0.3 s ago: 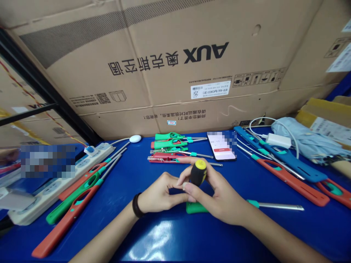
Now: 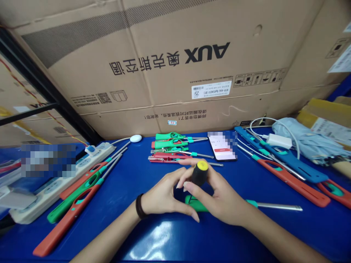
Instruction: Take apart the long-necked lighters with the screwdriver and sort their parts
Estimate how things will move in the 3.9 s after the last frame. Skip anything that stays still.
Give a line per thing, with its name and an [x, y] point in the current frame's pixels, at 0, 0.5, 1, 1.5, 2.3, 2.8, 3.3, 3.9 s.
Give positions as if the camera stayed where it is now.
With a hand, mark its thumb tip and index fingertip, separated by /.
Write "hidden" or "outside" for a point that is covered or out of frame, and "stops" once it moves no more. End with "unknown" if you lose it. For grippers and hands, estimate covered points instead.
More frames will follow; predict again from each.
black and yellow screwdriver: [200, 175] [199, 177] [197, 177] [195, 176] [198, 177] [208, 180] [212, 174] [210, 181]
left hand: [199, 215]/[198, 185] [196, 210]/[190, 188] [198, 216]/[193, 192] [197, 211]/[190, 191] [191, 200]/[184, 207] [195, 194]/[194, 181] [195, 187]/[195, 186] [194, 184]/[202, 177]
right hand: [187, 187]/[180, 165] [185, 189]/[179, 168] [185, 190]/[178, 168] [184, 190]/[177, 169] [185, 189]/[177, 167] [186, 185]/[182, 168] [198, 183]/[197, 174] [205, 196]/[204, 180]

